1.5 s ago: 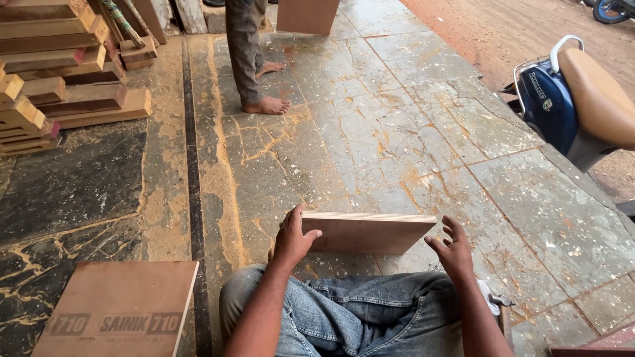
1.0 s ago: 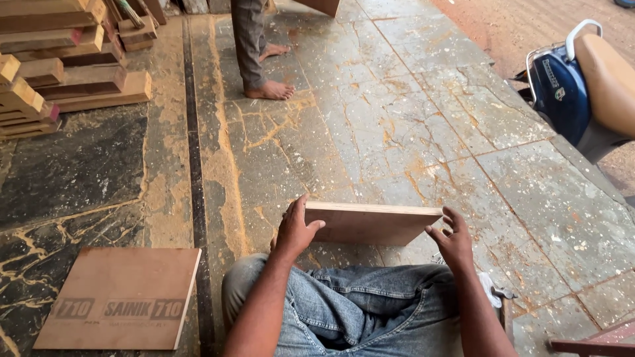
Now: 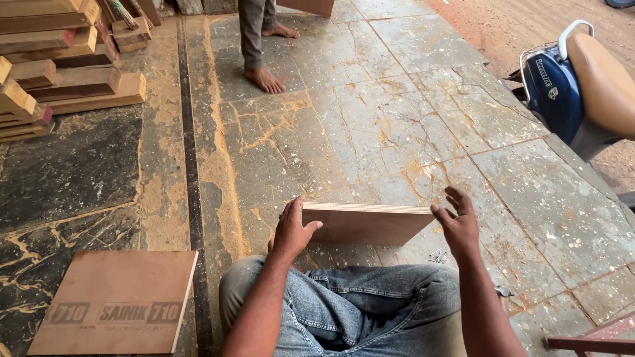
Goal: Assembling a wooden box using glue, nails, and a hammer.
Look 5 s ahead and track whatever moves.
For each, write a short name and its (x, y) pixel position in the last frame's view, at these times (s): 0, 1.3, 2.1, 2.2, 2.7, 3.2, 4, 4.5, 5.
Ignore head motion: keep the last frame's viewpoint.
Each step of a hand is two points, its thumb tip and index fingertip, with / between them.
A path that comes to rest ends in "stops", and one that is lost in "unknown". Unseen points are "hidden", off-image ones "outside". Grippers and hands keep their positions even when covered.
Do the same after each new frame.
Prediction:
small plain brown plywood board: (365, 224) (364, 218) (352, 224) (352, 225) (364, 224) (364, 224) (357, 224) stops
left hand: (319, 224)/(301, 195) (316, 223)/(296, 193) (307, 224)/(287, 195) (306, 224)/(287, 195) (317, 225)/(296, 195) (318, 226)/(296, 195) (314, 227)/(292, 197) (313, 228)/(292, 197) (315, 221)/(286, 191)
right hand: (433, 205)/(449, 188) (504, 190)/(468, 167) (523, 140)/(450, 131) (459, 193)/(414, 163) (408, 238)/(385, 191) (405, 241)/(380, 194) (404, 248)/(382, 201) (402, 244)/(380, 198) (406, 236)/(386, 191)

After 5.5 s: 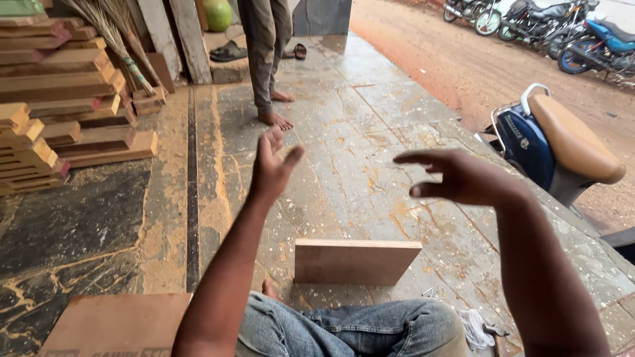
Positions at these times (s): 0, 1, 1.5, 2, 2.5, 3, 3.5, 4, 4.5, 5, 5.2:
long plywood panel printed SAINIK 710: (301, 77) (301, 77) (345, 95) (325, 111) (317, 126) (316, 143) (312, 150) (322, 154) (337, 172) (350, 175) (347, 174)
left hand: (302, 151)/(279, 131) (251, 56)/(278, 70) (283, 104)/(269, 110) (273, 150)/(265, 139) (262, 183)/(258, 167) (265, 187)/(258, 171) (276, 193)/(270, 178) (276, 213)/(272, 195) (286, 220)/(282, 202) (307, 232)/(305, 217) (306, 238)/(305, 224)
right hand: (407, 194)/(392, 158) (504, 72)/(465, 85) (445, 97)/(422, 106) (412, 153)/(400, 152) (399, 183)/(389, 179) (399, 192)/(393, 188) (416, 209)/(409, 217) (404, 215)/(398, 212) (416, 218)/(411, 218) (429, 231)/(423, 227) (427, 234)/(423, 227)

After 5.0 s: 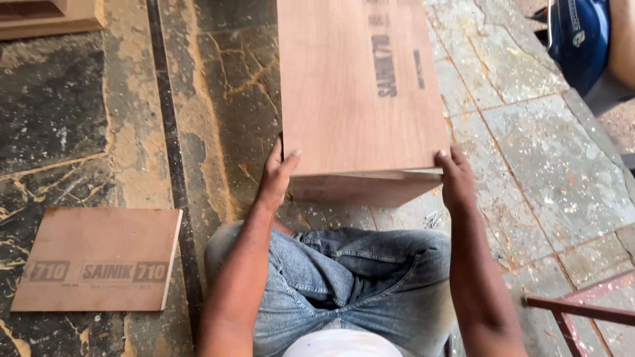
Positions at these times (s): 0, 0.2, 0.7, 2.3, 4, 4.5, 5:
long plywood panel printed SAINIK 710: (357, 79) (352, 77) (351, 76) hidden (351, 90) (354, 97) (357, 103)
small plywood panel with one white face: (99, 258) (99, 258) (99, 258) (93, 255) (92, 267) (124, 257) (184, 237)
left hand: (298, 151)/(295, 130) (297, 156)/(295, 137) (297, 157)/(288, 140) (161, 267)/(132, 299) (108, 248)/(79, 288) (86, 265)/(26, 291) (153, 235)/(108, 238)

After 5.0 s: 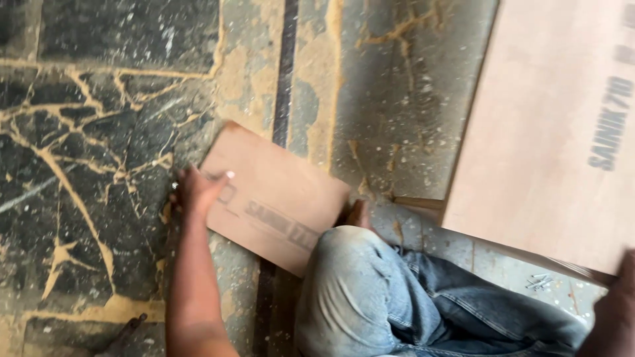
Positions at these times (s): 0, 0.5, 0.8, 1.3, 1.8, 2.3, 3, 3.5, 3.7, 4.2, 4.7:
long plywood panel printed SAINIK 710: (556, 124) (562, 118) (573, 123) (622, 135) (626, 101) (622, 85) (545, 104) (584, 87) (607, 94) (617, 88) (620, 88)
small plywood panel with one white face: (270, 198) (260, 223) (278, 222) (624, 168) (522, 143) (503, 104) outside hidden hidden hidden hidden
left hand: (234, 174)/(185, 158) (210, 210)/(196, 204) (254, 235)/(236, 208) (567, 235)/(596, 219) (440, 201)/(434, 150) (405, 143)/(402, 151) outside (434, 171)/(415, 146) (441, 209)/(429, 183) (464, 219)/(451, 182) (474, 220)/(456, 181)
right hand: outside/(629, 247) (631, 250)/(612, 254) outside/(616, 259) outside/(623, 258) (634, 258)/(611, 261) outside/(617, 260) (623, 263)/(612, 259) (631, 261)/(616, 256) (628, 258)/(609, 255) (633, 249)/(612, 245) outside/(616, 244)

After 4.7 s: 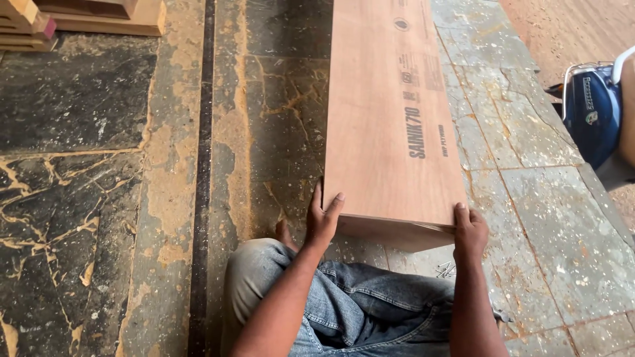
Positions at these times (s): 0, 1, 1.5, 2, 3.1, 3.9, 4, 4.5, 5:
long plywood panel printed SAINIK 710: (391, 107) (397, 119) (398, 121) (397, 124) (398, 149) (392, 147) (393, 146) (396, 138) (395, 148)
small plain brown plywood board: (392, 234) (392, 234) (392, 234) (397, 233) (388, 228) (386, 223) (387, 223) (384, 224) (390, 225)
left hand: (340, 195)/(328, 176) (343, 197)/(327, 175) (351, 213)/(321, 184) (354, 217)/(332, 191) (330, 208)/(325, 206) (323, 207)/(319, 204) stops
right hand: (461, 205)/(453, 209) (467, 212)/(461, 213) (472, 212)/(464, 213) (474, 211)/(468, 210) (470, 212)/(463, 208) (466, 211)/(458, 199) (467, 210)/(458, 200) (455, 224)/(469, 207) (461, 227)/(469, 217)

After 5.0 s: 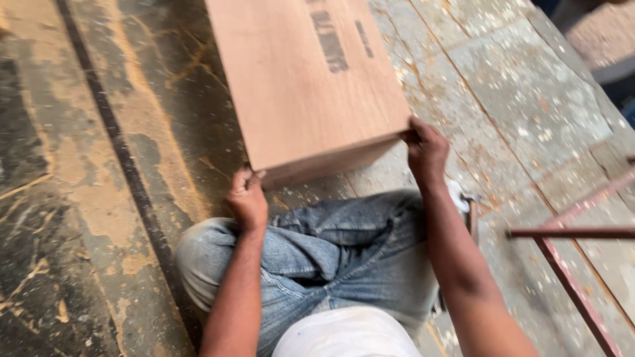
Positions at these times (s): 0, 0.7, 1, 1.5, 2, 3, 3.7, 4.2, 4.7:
long plywood panel printed SAINIK 710: (306, 74) (302, 59) (302, 68) (309, 86) (311, 88) (309, 84) (314, 99) (315, 97) (311, 78)
right hand: (406, 133)/(410, 119) (407, 126)/(407, 116) (405, 129)/(409, 118) (408, 128)/(412, 118) (406, 129)/(411, 118) (408, 129)/(413, 119) (402, 127)/(404, 116) (405, 131)/(406, 119) (388, 126)/(412, 96)

